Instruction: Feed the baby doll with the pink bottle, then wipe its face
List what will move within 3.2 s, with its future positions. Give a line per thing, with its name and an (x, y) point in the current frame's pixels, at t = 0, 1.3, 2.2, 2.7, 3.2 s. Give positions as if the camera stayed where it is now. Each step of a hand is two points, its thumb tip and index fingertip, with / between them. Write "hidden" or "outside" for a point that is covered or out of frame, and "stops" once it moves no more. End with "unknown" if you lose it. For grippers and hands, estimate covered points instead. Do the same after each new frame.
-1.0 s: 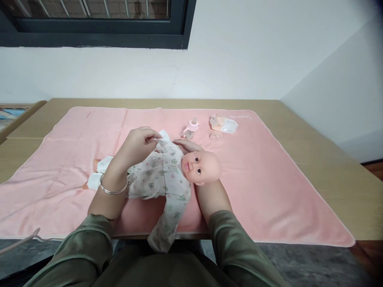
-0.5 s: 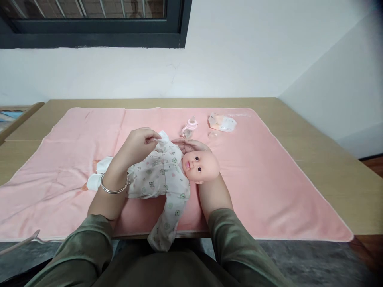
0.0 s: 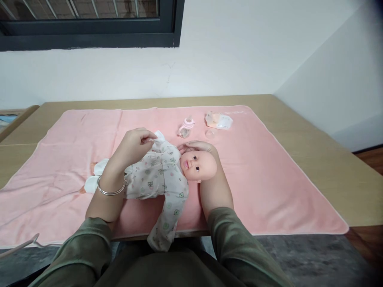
small white wipe: (159, 136) (166, 141) (174, 144) (220, 129) (215, 138)
left hand: (150, 143)/(158, 143) (159, 146)/(165, 148) (161, 149)/(167, 150) (158, 145)/(161, 146) (159, 147)/(162, 148)
right hand: (186, 144)/(179, 151) (207, 131)/(203, 129) (183, 141)/(173, 133) (226, 127)/(228, 124) (222, 138)/(220, 132)

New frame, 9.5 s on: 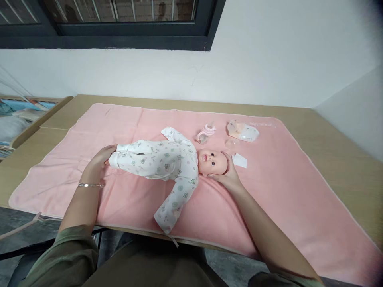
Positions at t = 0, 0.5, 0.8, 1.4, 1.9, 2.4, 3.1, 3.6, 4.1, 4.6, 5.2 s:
left hand: (121, 150)/(120, 151) (119, 147)/(114, 140) (131, 149)/(134, 145) (133, 152)/(133, 149) (133, 153)/(134, 149) (157, 177)/(161, 171) (153, 171)/(158, 167) (153, 170)/(156, 162) (152, 170)/(157, 162) (151, 171)/(150, 156) (147, 170)/(146, 158)
right hand: (208, 176)/(221, 151) (239, 159)/(246, 156) (244, 162)/(258, 161) (228, 162)/(230, 160) (227, 162)/(227, 160) stops

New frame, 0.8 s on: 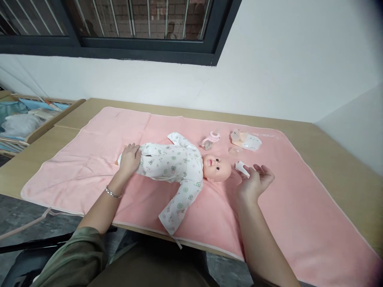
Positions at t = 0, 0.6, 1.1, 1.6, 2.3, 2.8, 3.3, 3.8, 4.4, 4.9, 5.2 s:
left hand: (140, 150)/(142, 146) (141, 153)/(140, 150) (142, 153)/(141, 149) (163, 178)/(168, 172) (160, 172)/(165, 167) (159, 171)/(164, 163) (158, 170)/(164, 163) (157, 172)/(158, 157) (153, 171)/(153, 159) (148, 167)/(151, 157) (147, 167)/(149, 159)
right hand: (248, 168)/(262, 167) (233, 167)/(234, 166) (231, 168)/(231, 166) stops

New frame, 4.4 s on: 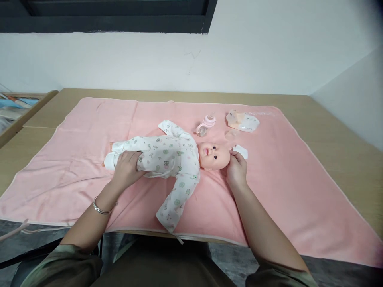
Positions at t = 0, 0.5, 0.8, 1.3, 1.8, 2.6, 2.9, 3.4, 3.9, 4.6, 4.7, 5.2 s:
left hand: (145, 168)/(144, 156) (139, 165)/(141, 154) (138, 165)/(139, 156) (135, 166)/(138, 164) (135, 166)/(136, 166) (132, 167)/(136, 166) (132, 166)/(136, 166) (132, 166)/(136, 164) stops

